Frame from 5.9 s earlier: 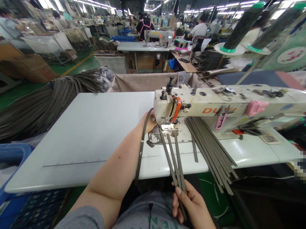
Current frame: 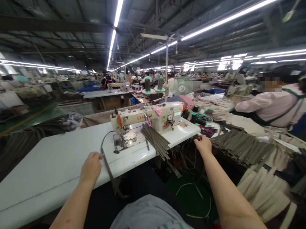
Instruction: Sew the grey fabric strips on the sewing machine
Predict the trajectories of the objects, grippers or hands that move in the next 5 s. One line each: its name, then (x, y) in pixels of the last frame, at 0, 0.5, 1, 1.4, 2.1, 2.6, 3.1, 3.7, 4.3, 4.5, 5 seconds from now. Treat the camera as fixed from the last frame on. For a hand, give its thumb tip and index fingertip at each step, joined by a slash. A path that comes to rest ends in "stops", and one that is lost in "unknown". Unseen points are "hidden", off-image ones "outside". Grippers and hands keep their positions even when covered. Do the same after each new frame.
large bundle of grey fabric strips: (156, 141) (156, 141) (156, 141) (156, 141) (152, 136) (155, 134) (156, 135) (154, 135) (158, 139) (160, 143) (122, 129)
left hand: (98, 159)/(103, 157) (97, 159)/(103, 158) (96, 160)/(103, 157) (97, 160)/(103, 157) (98, 159)/(104, 157) (98, 160)/(104, 157) (100, 159)/(104, 158) (101, 161)/(104, 159) (96, 156)/(100, 152) (119, 160)/(122, 162) (131, 129)/(128, 122)
right hand: (196, 136)/(199, 135) (185, 149)/(186, 143) (172, 138)/(174, 134) (160, 140)/(165, 134) (149, 144)/(159, 134) (156, 138)/(160, 135) (156, 139)/(158, 136) (156, 140)/(158, 137) (162, 143)/(163, 141) (167, 149)/(167, 149) (128, 145)/(128, 143)

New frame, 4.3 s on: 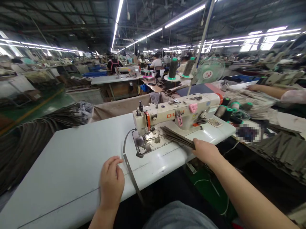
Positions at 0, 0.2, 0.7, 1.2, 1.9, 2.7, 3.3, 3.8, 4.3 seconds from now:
large bundle of grey fabric strips: (185, 141) (191, 149) (153, 138) (153, 131) (163, 162) (182, 170) (181, 172) (175, 170) (175, 169)
long chain of sewn grey strips: (125, 156) (125, 156) (125, 156) (125, 156) (125, 156) (125, 156) (136, 155) (135, 158) (135, 160)
left hand: (117, 166)/(122, 161) (148, 175)/(154, 179) (176, 145)/(164, 129) (168, 132)/(162, 130) (172, 142)/(162, 144) (116, 134)/(118, 130) (132, 133)/(132, 132) unknown
right hand: (193, 148)/(194, 145) (206, 161)/(204, 160) (165, 162)/(164, 157) unknown

